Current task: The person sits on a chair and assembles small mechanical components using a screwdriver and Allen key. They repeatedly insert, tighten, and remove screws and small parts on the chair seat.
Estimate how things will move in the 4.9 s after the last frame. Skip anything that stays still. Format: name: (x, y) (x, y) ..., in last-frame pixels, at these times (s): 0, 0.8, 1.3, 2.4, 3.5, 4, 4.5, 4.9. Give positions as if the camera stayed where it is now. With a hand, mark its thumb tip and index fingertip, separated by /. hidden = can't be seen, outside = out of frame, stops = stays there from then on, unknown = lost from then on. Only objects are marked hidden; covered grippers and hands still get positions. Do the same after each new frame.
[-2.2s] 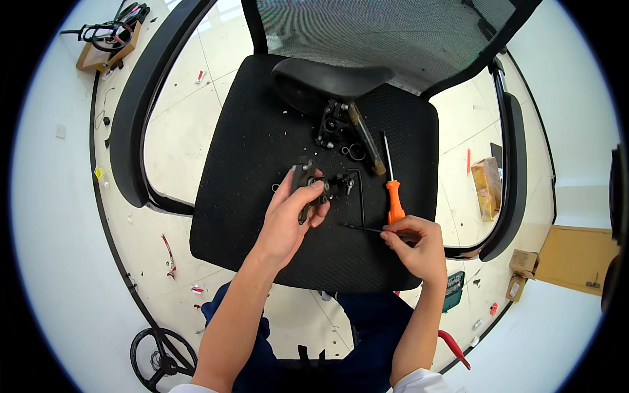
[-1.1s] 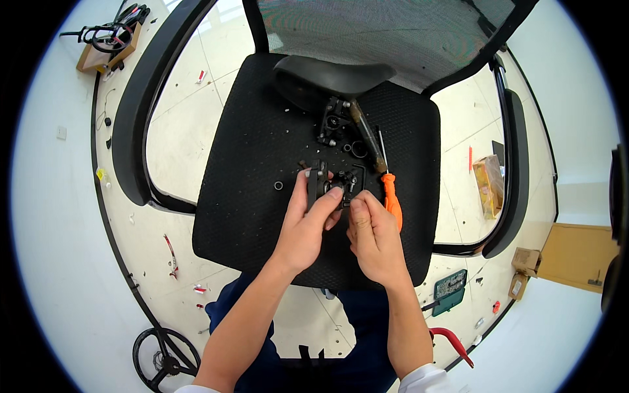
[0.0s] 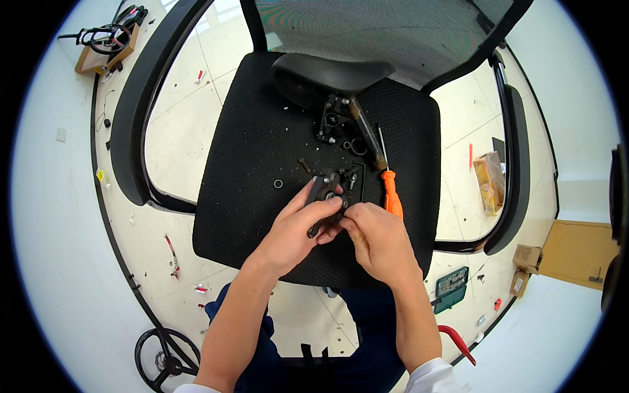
black bicycle brake caliper: (325, 199) (338, 199) (330, 189) (328, 206) (334, 207) (303, 179) (324, 198) (320, 195)
long black Allen key: (345, 216) (354, 258) (354, 258) (356, 223) (378, 209) (339, 240) (379, 205) (328, 286)
left hand: (336, 198)/(340, 190) (350, 209)/(339, 174) (344, 198)/(342, 185) (328, 191)/(348, 196) (332, 191)/(353, 194) (309, 173)/(316, 167) (330, 201)/(336, 188) (334, 198)/(338, 189)
right hand: (343, 219)/(351, 220) (360, 210)/(354, 237) (367, 235)/(354, 211) (350, 227)/(357, 200) (382, 210)/(388, 189) (323, 285)/(323, 257) (393, 147)/(395, 171) (343, 293)/(325, 256)

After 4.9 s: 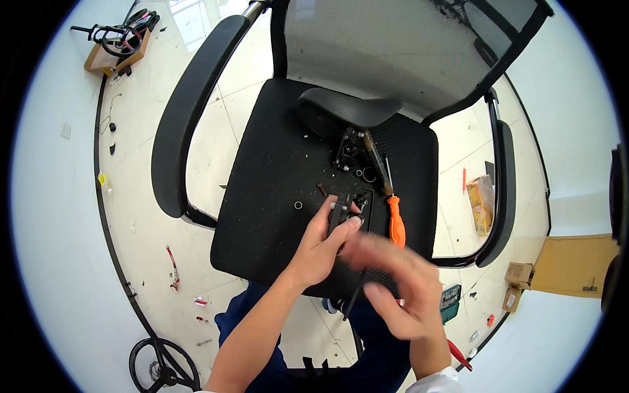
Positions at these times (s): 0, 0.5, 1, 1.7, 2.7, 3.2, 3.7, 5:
black bicycle brake caliper: (341, 216) (354, 227) (349, 216) (338, 217) (339, 208) (341, 221) (338, 219) (343, 222)
long black Allen key: (356, 290) (376, 236) (370, 251) (362, 272) (363, 219) (363, 269) (327, 290) hidden
left hand: (354, 220)/(356, 211) (367, 226)/(367, 224) (365, 216)/(367, 210) (341, 202)/(355, 202) (348, 209)/(356, 201) (338, 203)/(355, 213) (343, 208)/(347, 212) (330, 207)/(341, 200)
right hand: (367, 296)/(355, 265) (374, 202)/(371, 196) (367, 249)/(359, 221) (367, 269)/(347, 251) (358, 229)/(357, 200) (383, 275)/(365, 260) (344, 278)/(351, 264) (345, 234)/(355, 211)

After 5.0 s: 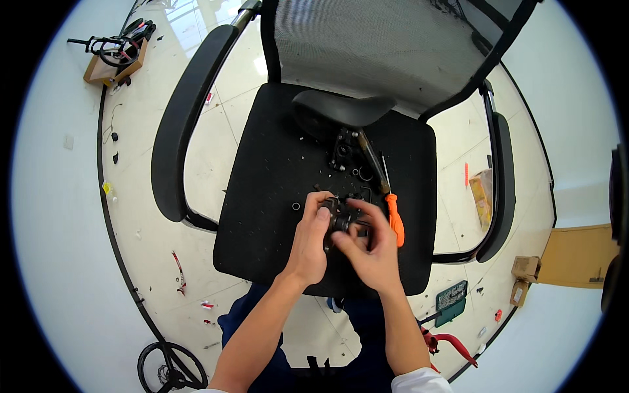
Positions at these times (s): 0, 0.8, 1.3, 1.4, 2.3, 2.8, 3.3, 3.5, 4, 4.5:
black bicycle brake caliper: (336, 222) (339, 227) (328, 223) (324, 220) (310, 205) (309, 209) (319, 211) (317, 211) (322, 212) (320, 207)
long black Allen key: hidden hidden hidden hidden hidden hidden (363, 214) (368, 226) (342, 214) (343, 211)
left hand: (322, 208)/(334, 200) (326, 215)/(338, 208) (310, 197)/(336, 208) (307, 193)/(337, 205) (303, 190)/(318, 196) (299, 190)/(328, 202) (311, 196)/(324, 206) (315, 198)/(322, 197) (321, 194)/(318, 199) (322, 193)/(326, 188)
right hand: (339, 234)/(348, 210) (334, 244)/(345, 214) (350, 229)/(354, 210) (368, 217)/(368, 206) (346, 209)/(343, 203) (367, 220)/(376, 215) (366, 224)/(371, 226) (374, 213)/(372, 216) (346, 214)/(340, 235) (347, 210)/(341, 233)

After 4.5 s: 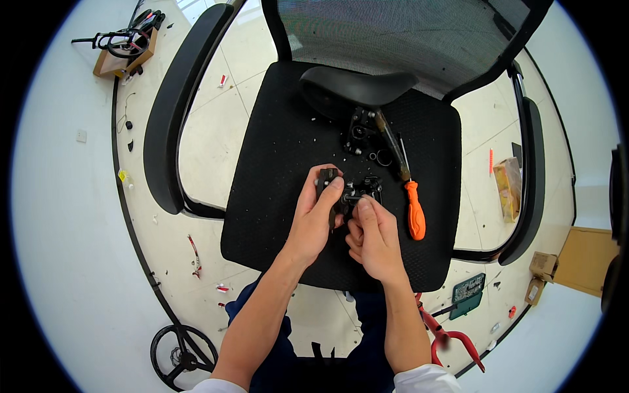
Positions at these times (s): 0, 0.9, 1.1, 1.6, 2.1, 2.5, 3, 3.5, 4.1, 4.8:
black bicycle brake caliper: (333, 195) (319, 196) (319, 231) (357, 252) (358, 258) (351, 269) (352, 261) (368, 304) (333, 267) (347, 270)
long black Allen key: (358, 199) (337, 210) (337, 240) hidden hidden hidden (370, 261) (383, 268) (400, 277) (367, 272)
left hand: (335, 179)/(340, 174) (323, 178)/(320, 183) (325, 213)/(323, 222) (369, 242)/(359, 248) (368, 249)/(362, 251) (354, 247)/(353, 253) (353, 243)/(355, 249) (381, 292)/(379, 295) (327, 224)/(327, 246) (341, 223)/(338, 245)
right hand: (362, 199)/(355, 224) (344, 206)/(334, 233) (341, 244)/(330, 258) (366, 265)/(343, 277) (364, 267)/(342, 288) (368, 265)/(360, 296) (377, 260)/(376, 295) (376, 278)/(380, 310) (400, 283)/(396, 314) (365, 279)/(361, 305)

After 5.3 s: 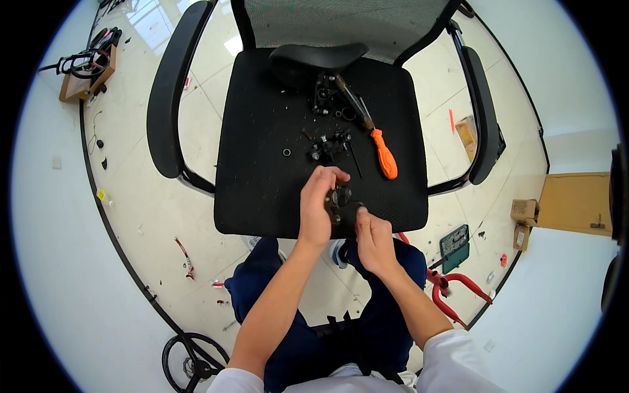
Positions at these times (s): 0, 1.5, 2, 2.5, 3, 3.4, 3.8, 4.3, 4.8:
black bicycle brake caliper: (337, 200) (353, 218) (343, 208) (343, 204) (348, 196) (336, 197) (335, 188) (335, 187) (341, 190)
long black Allen key: (359, 205) (378, 217) (369, 208) (362, 201) (355, 194) (349, 189) (352, 191) hidden hidden
left hand: (321, 169)/(334, 185) (356, 188)/(366, 210) (344, 176)/(354, 202) (343, 175)/(355, 198) (340, 171)/(354, 187) (322, 166)/(341, 177) (326, 167)/(338, 185) (324, 171)/(336, 182) (331, 174)/(338, 182)
right hand: (359, 210)/(357, 232) (372, 222)/(392, 225) (365, 215)/(384, 217) (385, 189)/(383, 207) (359, 195)/(354, 205) (351, 189)/(348, 200) (351, 190)/(349, 198) (350, 187)/(345, 200) (356, 189)/(343, 207)

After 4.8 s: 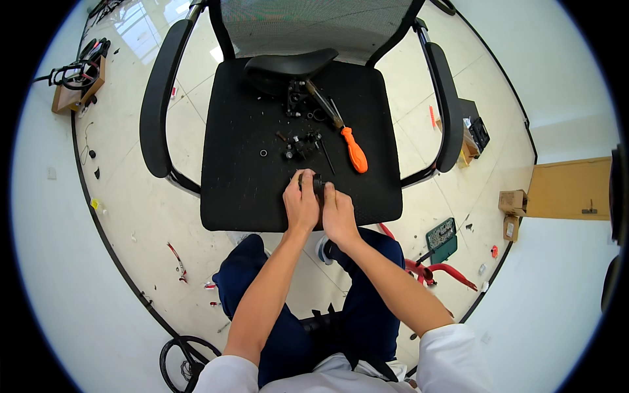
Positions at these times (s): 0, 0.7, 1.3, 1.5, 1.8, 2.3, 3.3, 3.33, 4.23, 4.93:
black bicycle brake caliper: (316, 186) (308, 195) (307, 182) (303, 182) (307, 180) (302, 172) (279, 179) (279, 178) (292, 177) (297, 175)
long black Allen key: hidden (357, 187) (343, 151) (333, 168) (320, 176) (318, 177) hidden hidden hidden hidden
left hand: (306, 171)/(314, 178) (299, 169)/(322, 180) (301, 164)/(316, 161) (296, 164)/(310, 162) (298, 161)/(312, 160) (301, 165)/(306, 162) (280, 155)/(282, 161) (277, 154)/(280, 161) (281, 155)/(291, 167) (289, 161)/(299, 166)
right hand: (329, 183)/(320, 202) (340, 185)/(344, 192) (341, 156)/(336, 168) (337, 168)/(333, 186) (323, 175)/(314, 194) (322, 176)/(318, 196) (296, 181)/(285, 196) (294, 179)/(283, 195) (307, 184)/(298, 195) (315, 179)/(316, 202)

